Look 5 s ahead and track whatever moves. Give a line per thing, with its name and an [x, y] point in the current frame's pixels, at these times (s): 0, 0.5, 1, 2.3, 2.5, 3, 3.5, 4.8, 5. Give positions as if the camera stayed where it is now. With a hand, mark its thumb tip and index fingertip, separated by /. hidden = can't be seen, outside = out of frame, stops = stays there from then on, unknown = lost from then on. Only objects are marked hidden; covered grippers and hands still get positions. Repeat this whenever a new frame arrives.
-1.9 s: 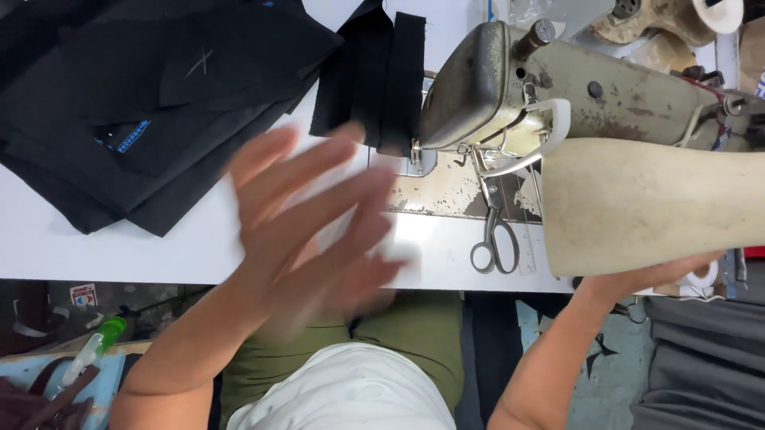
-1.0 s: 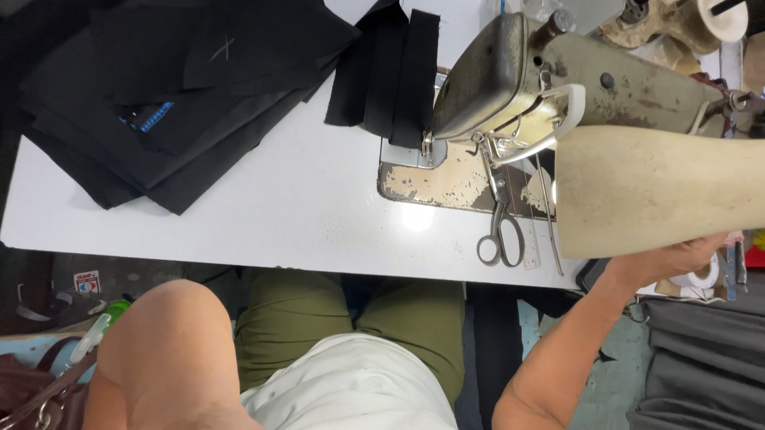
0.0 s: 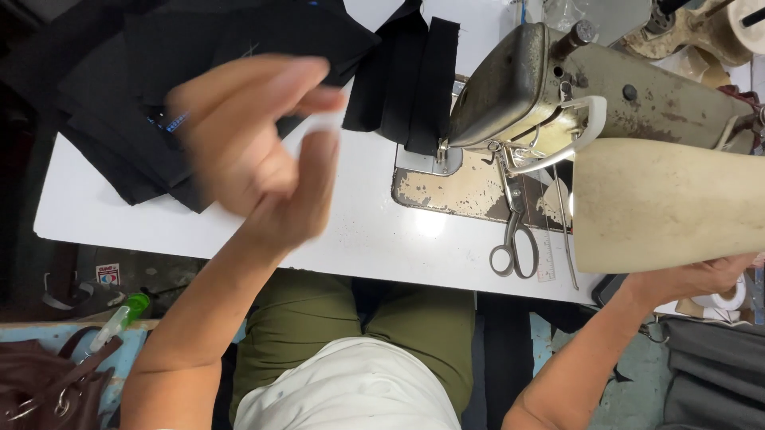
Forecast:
black fabric piece with a pointed end: [386, 72] [385, 75] [363, 195] [319, 235] [325, 237] [320, 248] [321, 249] [382, 269] [401, 292]
metal scissors: [514, 220] [514, 220] [514, 220] [504, 259] [451, 265] [423, 252] [419, 247] [518, 227] [518, 227]
left hand: [319, 122]/[304, 81] [356, 115]/[378, 93] [372, 148]/[367, 113] [333, 162]/[348, 148] [348, 163]/[363, 145] [347, 174]/[361, 135] [354, 178]/[367, 135] [400, 199]/[416, 206] [431, 229]/[437, 239]
right hand: [746, 248]/[692, 259] [701, 210]/[704, 223] [680, 212]/[746, 223] [517, 320]/[521, 303] [464, 325]/[472, 299] [441, 307]/[445, 283] [437, 305]/[442, 283] [482, 256]/[499, 222] [414, 248]/[449, 209]

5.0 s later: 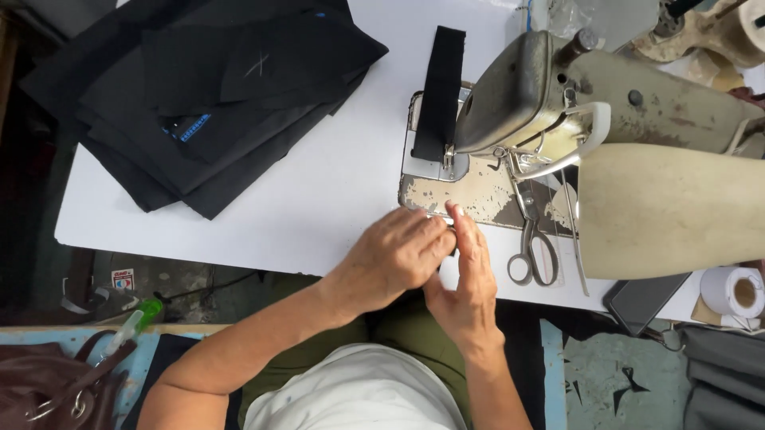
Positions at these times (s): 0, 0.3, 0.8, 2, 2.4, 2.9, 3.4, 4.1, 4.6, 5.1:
black fabric piece with a pointed end: [412, 293] [431, 256] [446, 243] [434, 262] [426, 248] [406, 259] [416, 251] [387, 242] [379, 254] [381, 270]
thin metal rod: [576, 236] [576, 236] [576, 236] [576, 236] [576, 236] hidden hidden hidden [468, 250] [456, 257]
left hand: [442, 230]/[447, 240] [417, 236]/[441, 220] [433, 264]/[449, 250] [445, 231]/[442, 224] [450, 229]/[456, 207] [449, 241]/[443, 223] [440, 241]/[438, 223] [415, 206]/[412, 190] [424, 228]/[422, 212] [437, 248]/[433, 231]
right hand: [424, 249]/[459, 211] [460, 227]/[466, 203] [447, 230]/[455, 215] [477, 257]/[467, 250] [463, 227]/[447, 219] [450, 228]/[451, 224] [536, 236]/[528, 239] [555, 244]/[547, 229] [485, 265]/[485, 256] [462, 265]/[462, 257]

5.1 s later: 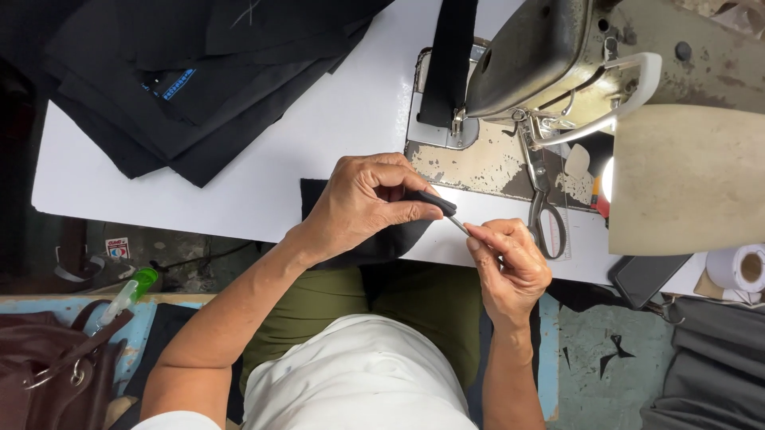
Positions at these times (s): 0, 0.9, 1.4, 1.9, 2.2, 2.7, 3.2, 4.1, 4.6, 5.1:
black fabric piece with a pointed end: [380, 239] [388, 260] [392, 260] [409, 251] [437, 246] [438, 254] [422, 228] [414, 224] [433, 255] [384, 250]
thin metal rod: [460, 226] [464, 237] [469, 229] [551, 198] [579, 176] [573, 218] stops
left hand: [441, 215]/[437, 197] [439, 232]/[443, 217] [448, 222]/[453, 209] [456, 203]/[458, 183] [483, 209]/[487, 194] [486, 224]/[487, 211] [444, 169]/[442, 157] [434, 184]/[429, 175] [457, 238]/[458, 229] [432, 195]/[426, 191]
right hand: [466, 234]/[467, 226] [469, 245]/[471, 235] [474, 240]/[479, 230] [562, 221]/[567, 212] [585, 181]/[580, 179] [473, 225]/[483, 200] [443, 189]/[452, 180] [403, 243]/[416, 234] [445, 259]/[447, 261] [442, 251]/[429, 244]

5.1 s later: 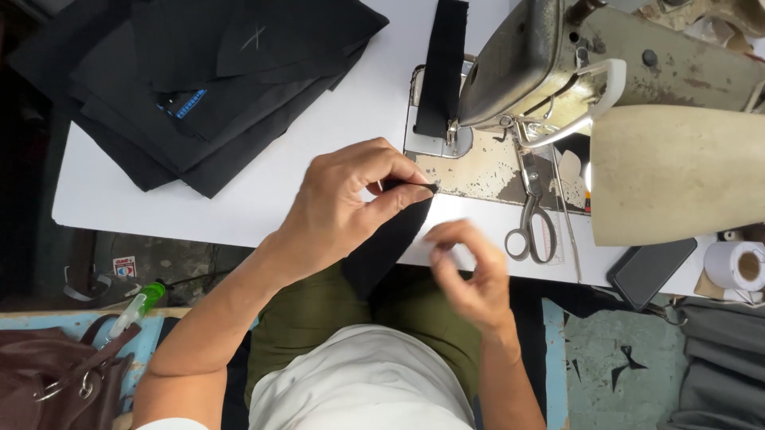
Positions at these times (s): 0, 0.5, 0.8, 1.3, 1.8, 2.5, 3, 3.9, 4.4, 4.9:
black fabric piece with a pointed end: [385, 245] [400, 251] [409, 247] [415, 246] [428, 216] [430, 217] [433, 222] [433, 211] stops
left hand: [427, 192]/[421, 188] [442, 208]/[435, 203] [445, 213]/[437, 204] [451, 209]/[436, 205] [435, 158]/[439, 155] [430, 172]/[437, 169] [443, 184]/[446, 175] [443, 176]/[451, 151] [442, 172]/[450, 149] [442, 169]/[450, 146]
right hand: [440, 249]/[428, 243] [445, 214]/[450, 208] [458, 207]/[459, 209] [460, 208]/[461, 213] [452, 157]/[457, 164] [476, 171]/[456, 158] [470, 170]/[456, 157] [471, 168]/[456, 145] [476, 166]/[457, 141] [476, 162]/[458, 138]

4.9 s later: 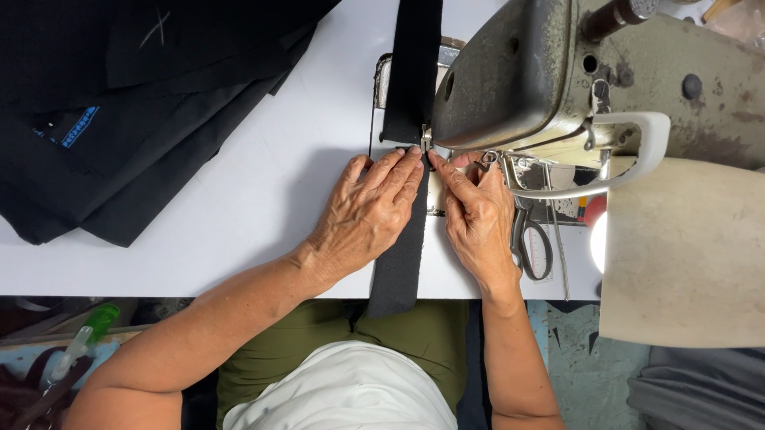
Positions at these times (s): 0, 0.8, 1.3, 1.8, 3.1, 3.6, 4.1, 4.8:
black fabric piece with a pointed end: [403, 239] [403, 240] [402, 238] [402, 235] [397, 234] [396, 219] [397, 202] [403, 192]
left hand: [414, 191]/[423, 164] [413, 192]/[422, 165] [413, 191]/[422, 164] [413, 187]/[422, 160] [403, 216]/[423, 177] [403, 213]/[416, 190] [405, 215]/[416, 188] [403, 231]/[417, 182]
right hand: [454, 181]/[433, 153] [453, 182]/[433, 152] [452, 182]/[433, 152] [451, 184]/[434, 150] [440, 266]/[414, 248] [421, 246]/[408, 243] [425, 233]/[412, 226] [454, 232]/[427, 227]

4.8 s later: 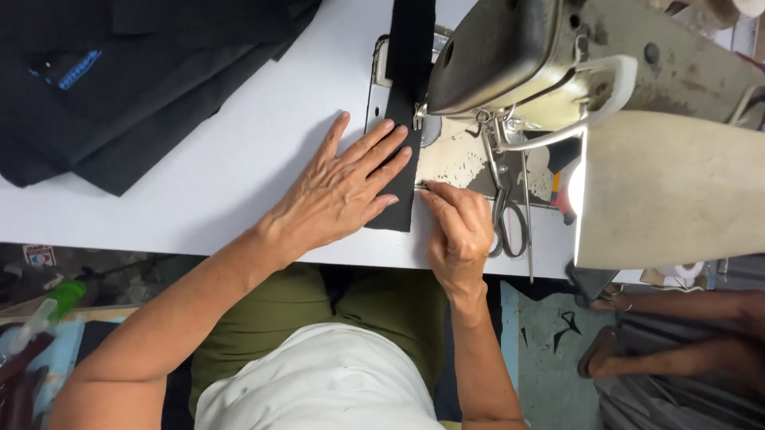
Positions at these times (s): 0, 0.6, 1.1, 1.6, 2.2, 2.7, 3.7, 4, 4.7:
black fabric piece with a pointed end: [397, 161] [393, 153] [399, 142] [401, 136] [404, 105] [409, 84] [413, 39] [414, 46] [416, 51]
left hand: [395, 199]/[410, 153] [390, 202]/[400, 167] [389, 237]/[396, 220] [388, 235]/[396, 214] [392, 212]/[402, 182] [393, 188]/[403, 163] [401, 133]/[411, 117] [419, 35]/outside [436, 24]/[423, 11]
right hand: [444, 200]/[419, 194] [449, 216]/[416, 218] [416, 223]/[401, 228] [420, 216]/[403, 221] [430, 189]/[410, 193] [428, 176]/[412, 172] [438, 182]/[436, 162] [500, 227]/[501, 211] [495, 238]/[490, 212]

